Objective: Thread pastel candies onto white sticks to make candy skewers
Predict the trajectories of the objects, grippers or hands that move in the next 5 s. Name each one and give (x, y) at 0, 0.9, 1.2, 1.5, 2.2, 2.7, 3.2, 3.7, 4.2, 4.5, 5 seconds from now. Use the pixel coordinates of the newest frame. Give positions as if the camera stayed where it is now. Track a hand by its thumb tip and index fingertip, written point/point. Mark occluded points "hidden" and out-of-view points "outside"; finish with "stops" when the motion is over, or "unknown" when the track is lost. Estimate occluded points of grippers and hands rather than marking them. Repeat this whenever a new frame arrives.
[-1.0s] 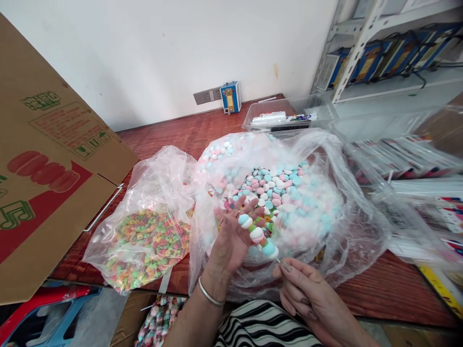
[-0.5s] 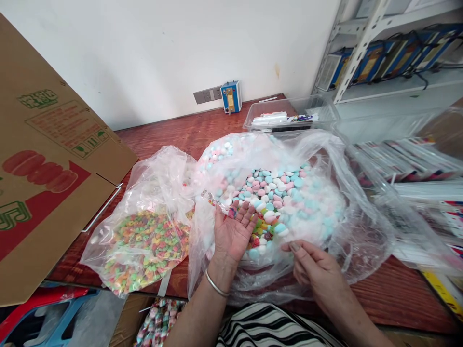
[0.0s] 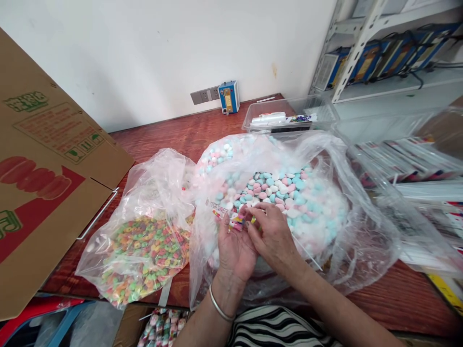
pastel candy skewer on white stick: hidden hidden hidden hidden (269, 254) (274, 239) (277, 243) (287, 236) (283, 243) stops
clear printed candy wrapper: (230, 218) (229, 233) (243, 234) (244, 235) (230, 228) (224, 226) (226, 228) (219, 224) (231, 224) (234, 224) (229, 226)
left hand: (230, 212)/(242, 209) (222, 214)/(225, 209) (239, 219)/(241, 218) (254, 231)/(249, 227) (233, 218)/(233, 225) (229, 215)/(228, 220) (233, 220)/(229, 221) (226, 217)/(221, 218) (239, 216)/(233, 217) (240, 218)/(235, 221) (236, 217)/(231, 218)
right hand: (252, 221)/(245, 210) (255, 244)/(244, 244) (261, 239)/(252, 235) (269, 238)/(263, 244) (296, 244)/(298, 246) (322, 273)/(310, 265) (330, 286)/(319, 275) (332, 265)/(323, 267) (327, 266)/(321, 275) (325, 266)/(320, 278) (325, 271)/(318, 278)

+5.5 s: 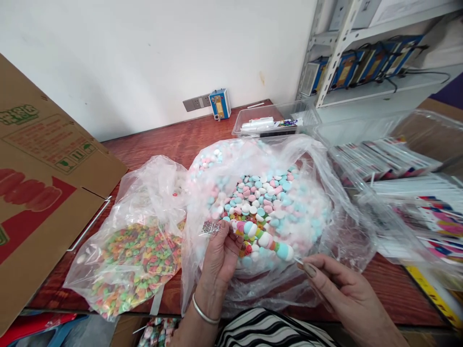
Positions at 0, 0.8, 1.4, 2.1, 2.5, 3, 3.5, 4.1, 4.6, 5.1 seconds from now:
pastel candy skewer on white stick: (266, 240) (268, 241) (256, 242) (247, 239) (249, 236) (250, 236) (249, 233) (248, 233) (252, 228) (251, 230)
clear printed candy wrapper: (223, 227) (225, 227) (229, 226) (230, 222) (230, 220) (232, 218) (232, 213) (228, 215) (235, 210) (233, 212)
left hand: (228, 220)/(224, 221) (230, 220)/(226, 221) (235, 217)/(235, 215) (237, 217)/(243, 225) (240, 218)/(252, 216) (240, 208)/(244, 216) (244, 209)/(248, 215) (243, 210)/(249, 219) (229, 207)/(244, 200) (237, 203)/(245, 204)
right hand: (306, 267)/(300, 270) (309, 275)/(303, 276) (287, 270)/(284, 277) (271, 266)/(272, 278) (274, 257)/(271, 271) (274, 272)/(265, 266) (269, 266)/(264, 273) (270, 263)/(265, 272) (276, 255)/(270, 269) (275, 255)/(272, 270)

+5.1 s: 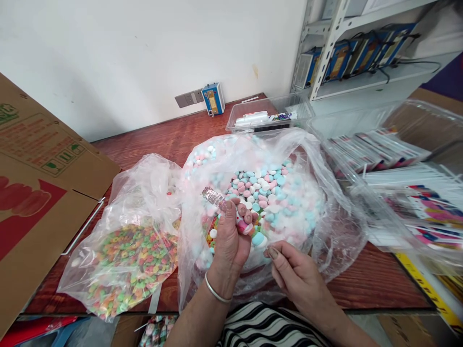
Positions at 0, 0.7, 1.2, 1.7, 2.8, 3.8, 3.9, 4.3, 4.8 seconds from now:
clear printed candy wrapper: (226, 209) (229, 211) (231, 207) (236, 205) (234, 212) (234, 217) (235, 218) (241, 213) (246, 213)
left hand: (230, 200)/(238, 201) (231, 195)/(234, 206) (232, 195)/(233, 198) (247, 200)/(243, 197) (239, 197)/(243, 206) (226, 194)/(228, 194) (227, 194)/(230, 195) (225, 194)/(238, 192) (250, 200)/(255, 200)
right hand: (269, 249)/(267, 264) (267, 259)/(262, 251) (269, 254)/(266, 252) (271, 257)/(264, 250) (268, 257)/(267, 274) (268, 250)/(265, 262) (268, 253)/(263, 256) (272, 250)/(269, 261) (268, 252)/(264, 256)

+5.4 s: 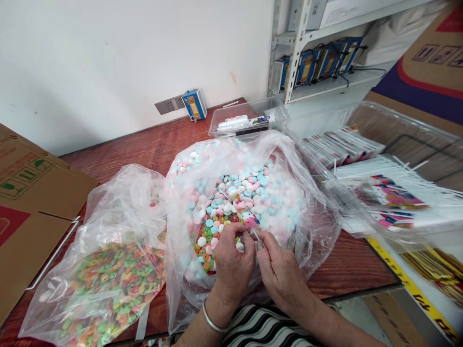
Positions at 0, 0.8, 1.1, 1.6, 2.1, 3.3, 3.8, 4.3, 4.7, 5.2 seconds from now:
pastel candy skewer on white stick: (243, 214) (243, 222) (234, 222) (235, 220) (239, 216) (228, 231) (236, 232) (278, 245) (264, 228) (270, 229)
clear printed candy wrapper: (240, 209) (238, 216) (229, 218) (229, 215) (236, 209) (223, 225) (228, 223) (277, 237) (269, 223) (277, 224)
gold twist tie: hidden hidden hidden hidden hidden hidden hidden (307, 248) (366, 288) (262, 241)
left hand: (248, 233)/(246, 227) (246, 232)/(246, 223) (245, 228)/(240, 218) (253, 233)/(253, 229) (248, 230)/(252, 235) (242, 247)/(246, 234) (257, 256)/(251, 257) (287, 265)/(285, 260) (251, 238)/(256, 245) (257, 243)/(262, 230)
right hand: (262, 246)/(251, 232) (260, 243)/(257, 249) (260, 249)/(254, 257) (257, 245)/(253, 257) (252, 232)/(250, 241) (245, 252)/(244, 252) (318, 273)/(320, 290) (320, 259)/(317, 265) (371, 285)/(367, 290) (269, 243)/(268, 254)

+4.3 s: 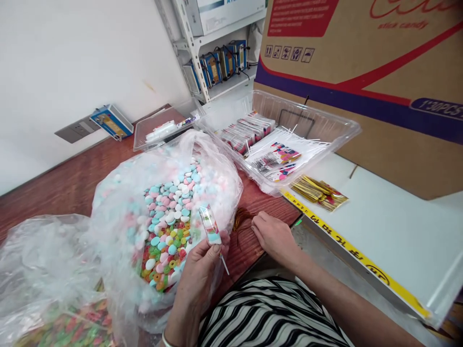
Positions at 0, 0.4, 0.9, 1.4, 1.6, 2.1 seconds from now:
pastel candy skewer on white stick: (212, 231) (197, 223) (198, 221) (184, 213) (178, 216) (188, 215)
clear printed candy wrapper: (210, 225) (201, 216) (202, 214) (184, 206) (178, 207) (190, 208)
gold twist tie: (245, 221) (268, 231) (194, 235) (186, 231) stops
left hand: (220, 244)/(223, 240) (186, 237)/(194, 241) (191, 239)/(192, 225) (177, 233)/(182, 232) (175, 232)/(180, 233) (180, 239)/(185, 230)
right hand: (254, 224)/(255, 230) (269, 228)/(268, 232) (198, 234)/(203, 243) (195, 228)/(196, 233) (187, 234)/(186, 228) (189, 234)/(192, 240)

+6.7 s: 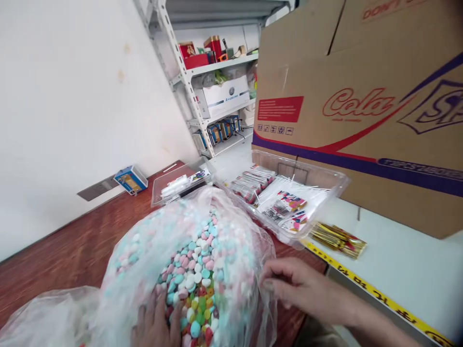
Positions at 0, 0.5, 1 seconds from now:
left hand: (182, 312)/(179, 295) outside outside

